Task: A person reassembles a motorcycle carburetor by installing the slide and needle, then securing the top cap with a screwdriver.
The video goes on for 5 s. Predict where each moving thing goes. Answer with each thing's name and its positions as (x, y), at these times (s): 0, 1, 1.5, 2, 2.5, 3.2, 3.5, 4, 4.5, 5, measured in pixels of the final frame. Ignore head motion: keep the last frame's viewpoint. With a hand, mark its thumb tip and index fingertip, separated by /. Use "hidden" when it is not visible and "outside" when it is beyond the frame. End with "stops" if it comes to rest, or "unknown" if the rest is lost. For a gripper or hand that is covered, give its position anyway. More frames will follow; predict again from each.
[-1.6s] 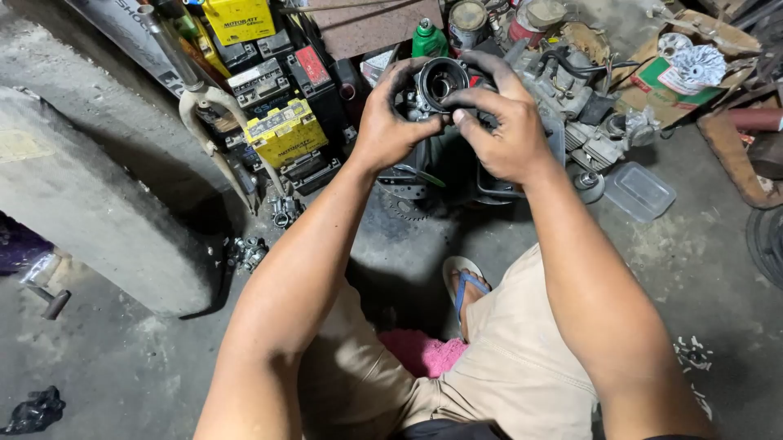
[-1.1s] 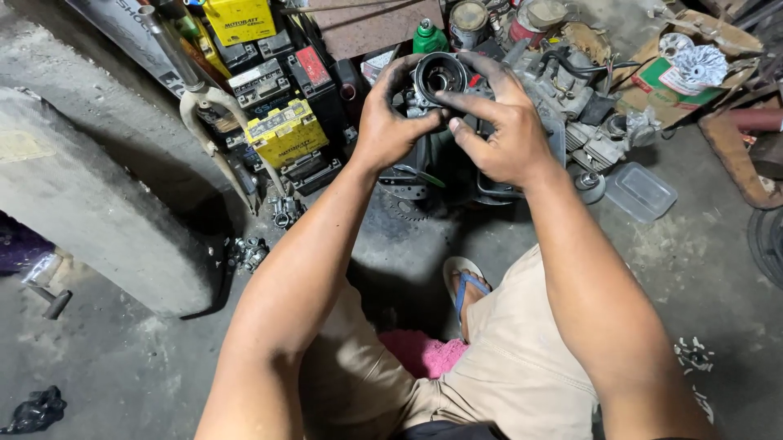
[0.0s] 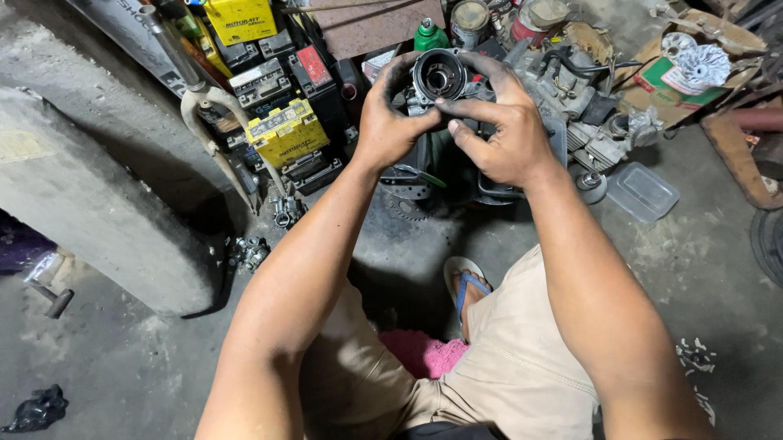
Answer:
silver metal carburetor body: (439, 83) (439, 80) (452, 72) (447, 93) (445, 88) (452, 84) (448, 83) (451, 86) stops
round black carburetor top cap with spring: hidden hidden hidden hidden hidden hidden hidden (523, 115) (545, 88) (599, 25)
left hand: (437, 107)/(421, 56) (446, 97)/(420, 52) (431, 76)/(417, 46) (437, 65)/(449, 69) (445, 61)/(448, 64) (450, 65)/(457, 68) (445, 62)/(453, 65) (447, 62)/(456, 65) (449, 59)/(458, 62) (437, 57)/(450, 56)
right hand: (455, 122)/(442, 103) (452, 120)/(464, 78) (455, 114)/(476, 89) (454, 134)/(471, 86) (548, 108)/(553, 96) (520, 136)/(524, 130) (530, 135)/(522, 117) (527, 111)/(542, 102) (568, 71)/(552, 71) (616, 33)/outside

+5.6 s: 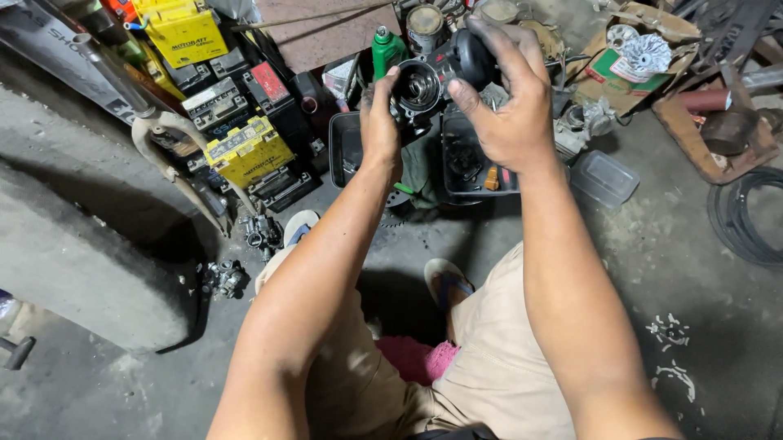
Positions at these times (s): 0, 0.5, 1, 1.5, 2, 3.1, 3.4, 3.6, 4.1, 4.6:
silver metal carburetor body: (415, 95) (410, 102) (407, 111) (409, 119) (420, 122) (403, 88) (398, 87) (398, 88) (393, 90) (391, 85)
round black carburetor top cap with spring: (472, 60) (425, 87) (423, 96) (424, 107) (433, 107) (419, 75) (413, 73) (414, 76) (407, 76) (404, 72)
left hand: (396, 71)/(394, 72) (378, 79)/(387, 64) (410, 79)/(420, 84) (429, 106)/(423, 97) (435, 102)/(426, 97) (419, 71)/(405, 75) (413, 68)/(401, 74) (412, 71)/(396, 81) (407, 71)/(396, 79) (407, 65)/(405, 68)
right hand: (454, 80)/(474, 22) (409, 121)/(427, 47) (421, 135)/(425, 52) (427, 143)/(424, 69) (436, 140)/(441, 73) (464, 159)/(467, 149) (474, 160)/(475, 153) (469, 169)/(467, 154) (463, 158)/(459, 154) (457, 166)/(449, 147)

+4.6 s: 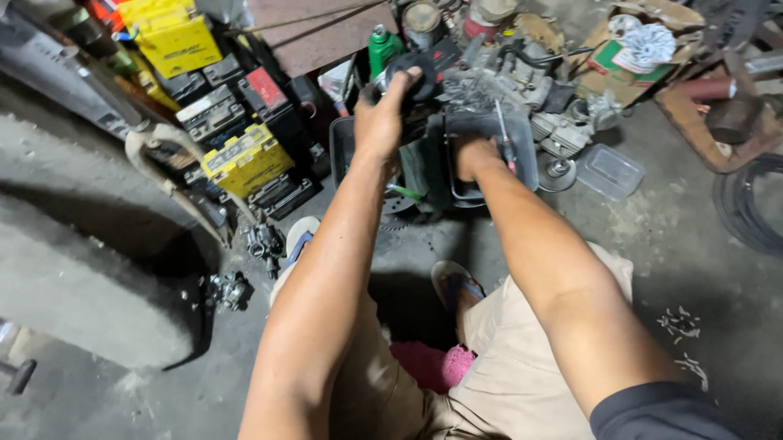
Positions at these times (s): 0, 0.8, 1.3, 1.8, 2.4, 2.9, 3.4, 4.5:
right hand: (463, 167)/(453, 147) (470, 178)/(466, 171) (472, 175)/(474, 168) (460, 163)/(478, 153) (475, 130)/(500, 106) (470, 168)/(484, 153) (471, 162)/(483, 159) (464, 188)/(470, 186)

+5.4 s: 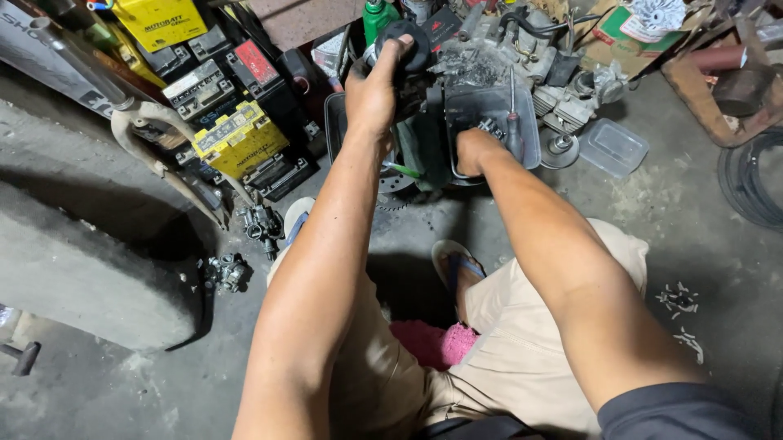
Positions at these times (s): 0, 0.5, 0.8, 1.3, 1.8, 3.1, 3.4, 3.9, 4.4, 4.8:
silver metal carburetor body: (394, 65) (394, 65) (392, 65) (396, 65) (394, 66) (388, 66) (388, 59) (392, 48) (403, 49) (401, 48)
round black carburetor top cap with spring: (404, 46) (403, 48) (401, 49) (405, 47) (403, 48) (397, 47) (396, 46) (401, 62) (417, 71) (425, 66)
small metal screw: hidden hidden hidden hidden hidden hidden hidden (464, 18) (446, 36) (442, 33)
left hand: (407, 43)/(395, 50) (408, 43)/(397, 50) (406, 43)/(389, 56) (409, 43)/(394, 53) (407, 42)/(394, 49) (397, 42)/(384, 47) (399, 44)/(361, 48) (401, 64)/(377, 31) (421, 76)/(393, 10) (432, 74)/(381, 13)
right hand: (466, 162)/(468, 165) (464, 166)/(468, 162) (457, 173)/(470, 158) (483, 158)/(482, 142) (487, 155)/(476, 145) (477, 157)/(476, 153) (475, 89)/(473, 77) (468, 19)/(467, 8) (456, 36)/(456, 24) (445, 43)/(448, 24)

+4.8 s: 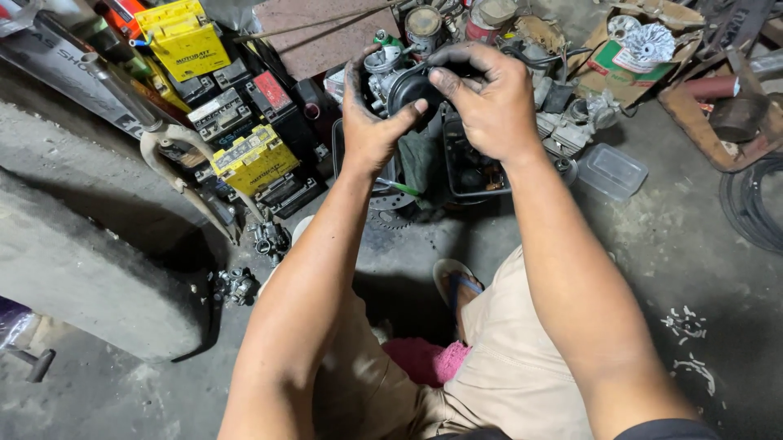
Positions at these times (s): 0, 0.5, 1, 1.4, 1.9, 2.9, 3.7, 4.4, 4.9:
silver metal carburetor body: (394, 79) (393, 78) (393, 78) (387, 78) (392, 79) (396, 79) (400, 83) (398, 84) (338, 71)
round black carburetor top cap with spring: (416, 95) (418, 92) (423, 89) (419, 89) (424, 90) (429, 89) (431, 94) (430, 94) (367, 69)
left hand: (421, 102)/(377, 51) (427, 99)/(371, 46) (432, 101)/(366, 44) (426, 97)/(358, 48) (430, 99)/(363, 47) (432, 107)/(351, 56) (439, 107)/(365, 53) (436, 110)/(364, 54) (375, 67)/(306, 65)
right hand: (432, 76)/(435, 60) (434, 70)/(439, 61) (444, 58)/(455, 84) (435, 68)/(437, 69) (443, 59)/(449, 71) (441, 65)/(445, 63) (449, 62)/(452, 78) (445, 70)/(449, 79) (429, 133)/(442, 132)

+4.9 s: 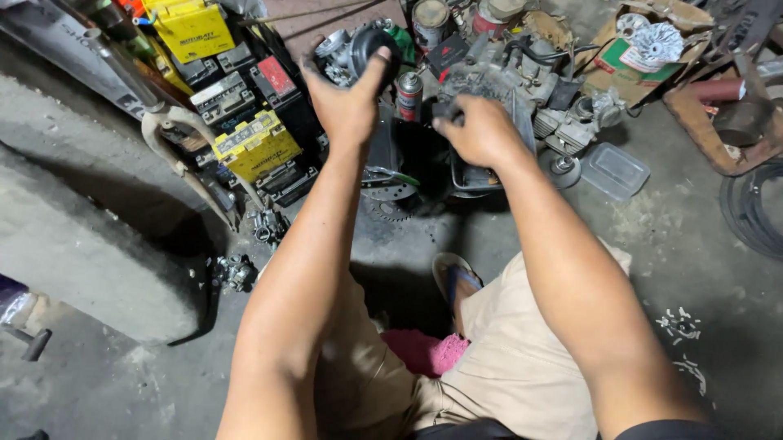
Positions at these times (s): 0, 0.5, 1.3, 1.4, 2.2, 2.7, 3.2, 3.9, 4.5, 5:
silver metal carburetor body: (345, 56) (349, 72) (381, 66) (381, 65) (404, 70) (410, 72) (410, 72) (399, 69) (402, 69) (386, 63)
round black carburetor top cap with spring: (374, 55) (368, 63) (405, 73) (407, 72) (434, 91) (439, 93) (442, 90) (440, 82) (440, 84) (414, 67)
left hand: (382, 53)/(312, 50) (367, 59)/(335, 61) (408, 72)/(362, 45) (410, 74)/(365, 43) (444, 97)/(385, 37) (449, 101)/(387, 38) (453, 99)/(383, 32) (445, 91)/(362, 36) (445, 98)/(367, 32) (423, 70)/(368, 45)
right hand: (435, 123)/(447, 122) (484, 150)/(507, 141) (411, 126)/(448, 40) (405, 120)/(444, 45) (454, 62)/(454, 51) (458, 64)/(466, 61) (461, 61)/(472, 60) (428, 98)/(452, 62) (430, 101)/(453, 71) (441, 96)/(444, 55)

